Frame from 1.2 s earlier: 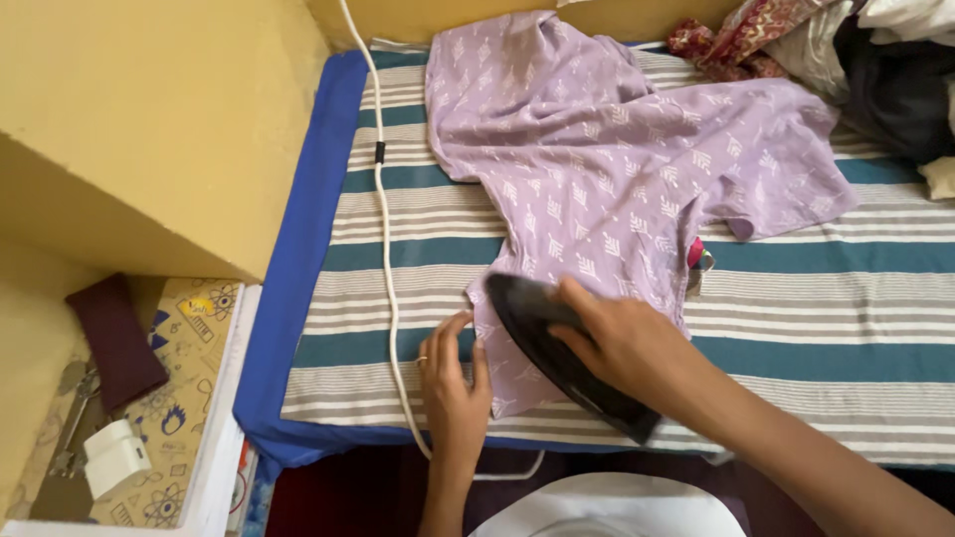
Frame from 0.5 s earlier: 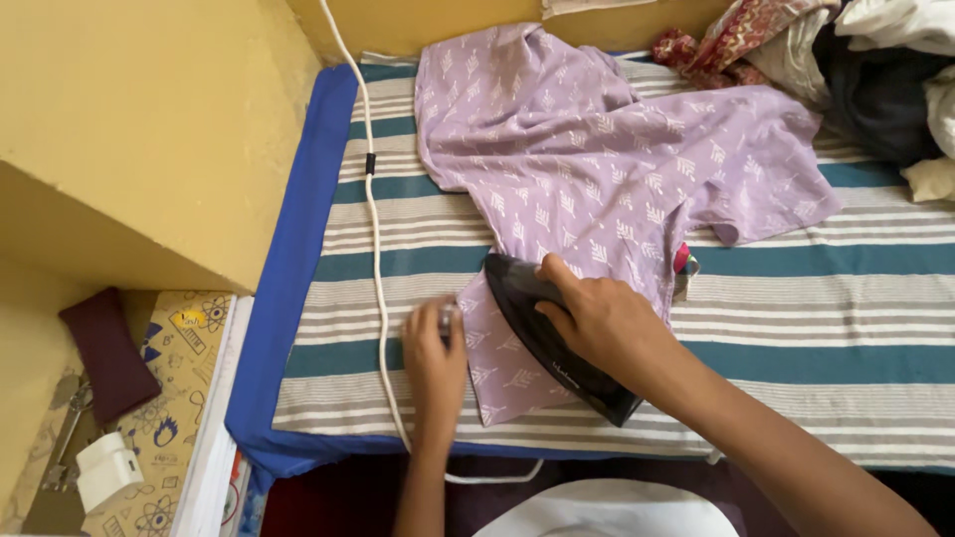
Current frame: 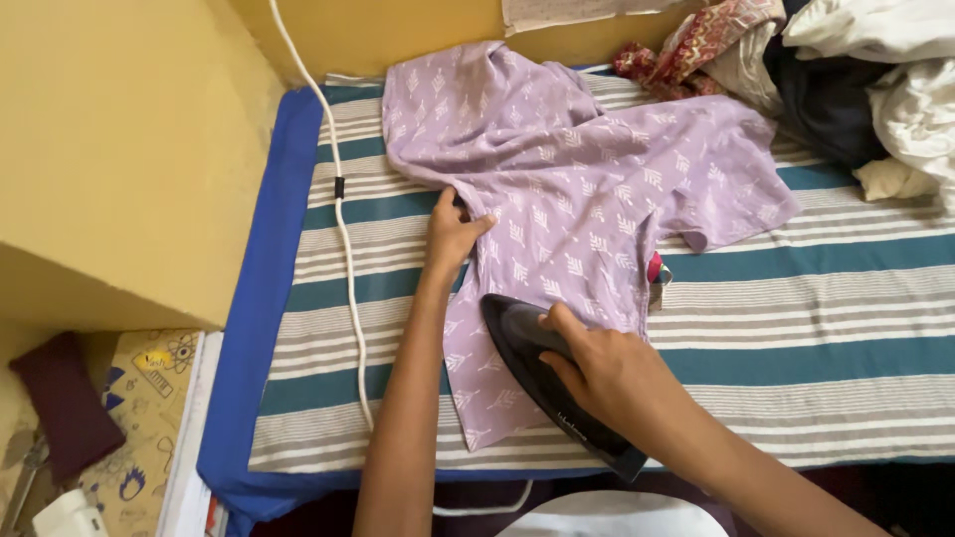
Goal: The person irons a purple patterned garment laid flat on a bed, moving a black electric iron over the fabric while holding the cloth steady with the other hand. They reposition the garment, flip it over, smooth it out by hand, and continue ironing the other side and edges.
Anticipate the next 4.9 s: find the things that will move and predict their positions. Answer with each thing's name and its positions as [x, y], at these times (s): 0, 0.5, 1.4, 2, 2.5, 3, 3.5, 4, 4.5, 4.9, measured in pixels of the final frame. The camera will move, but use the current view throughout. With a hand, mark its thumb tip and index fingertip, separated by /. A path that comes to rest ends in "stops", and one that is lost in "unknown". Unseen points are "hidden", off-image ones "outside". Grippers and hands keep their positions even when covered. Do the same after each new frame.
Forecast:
black electric iron: [558, 382] [536, 350] [529, 345] [594, 365] [732, 428] [839, 425] [881, 420] [900, 298] [925, 293] [925, 293]
purple patterned garment: [567, 201] [565, 199] [563, 203] [557, 202] [558, 211] [539, 238] [526, 236] [509, 219] [517, 222] [521, 228]
left hand: [494, 220]/[474, 191] [461, 260]/[449, 259] [448, 309]/[443, 311] [462, 319]/[441, 329] [472, 334]/[430, 290] [351, 344]/[320, 301] [694, 281]/[688, 264] [629, 180]/[639, 177] [679, 198]/[686, 191] [643, 333]/[622, 277]
right hand: [545, 356]/[553, 323] [523, 323]/[533, 286] [513, 319]/[515, 283] [581, 332]/[591, 295] [742, 402]/[754, 363] [867, 390]/[880, 361] [935, 403]/[943, 387] outside outside [714, 239]/[708, 209]

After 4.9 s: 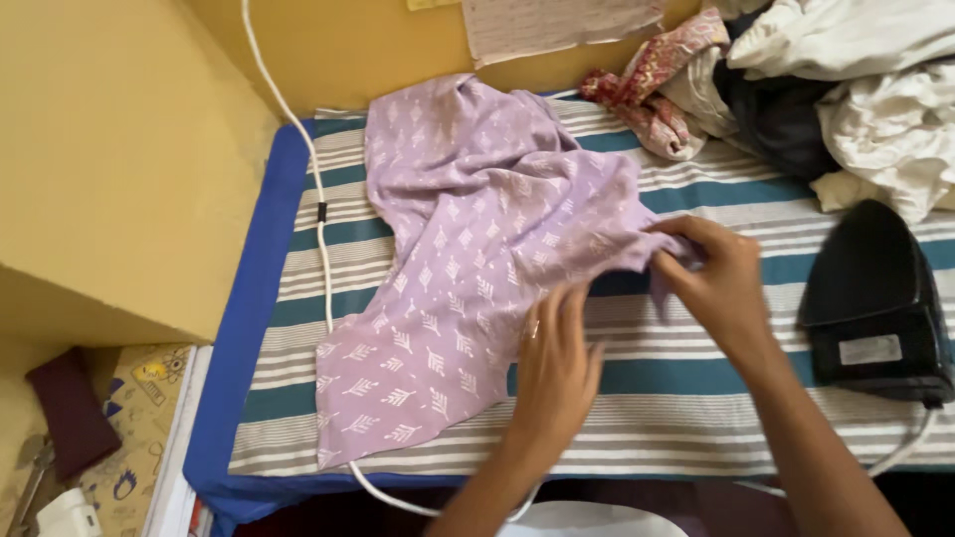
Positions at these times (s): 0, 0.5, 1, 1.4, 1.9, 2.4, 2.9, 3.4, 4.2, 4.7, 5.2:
purple patterned garment: [477, 246] [476, 254] [485, 192] [517, 278] [523, 274] [524, 251] [526, 256] [537, 230] [530, 246] [531, 251] [524, 265]
left hand: [598, 344]/[574, 290] [457, 380]/[454, 361] [374, 274]/[367, 262] [510, 486]/[503, 458] [408, 241]/[386, 256] [378, 165]/[357, 152] [497, 423]/[484, 379] [442, 281]/[459, 257] [454, 381]/[464, 370] [445, 393]/[444, 376] [636, 453]/[629, 420]
right hand: [658, 253]/[651, 225] [656, 267]/[660, 238] [699, 197]/[716, 212] [669, 431]/[682, 408] [640, 195]/[661, 219] [660, 131]/[671, 135] [620, 350]/[612, 345] [501, 336]/[517, 295] [601, 353]/[607, 357] [631, 418]/[599, 389] [724, 385]/[710, 348]

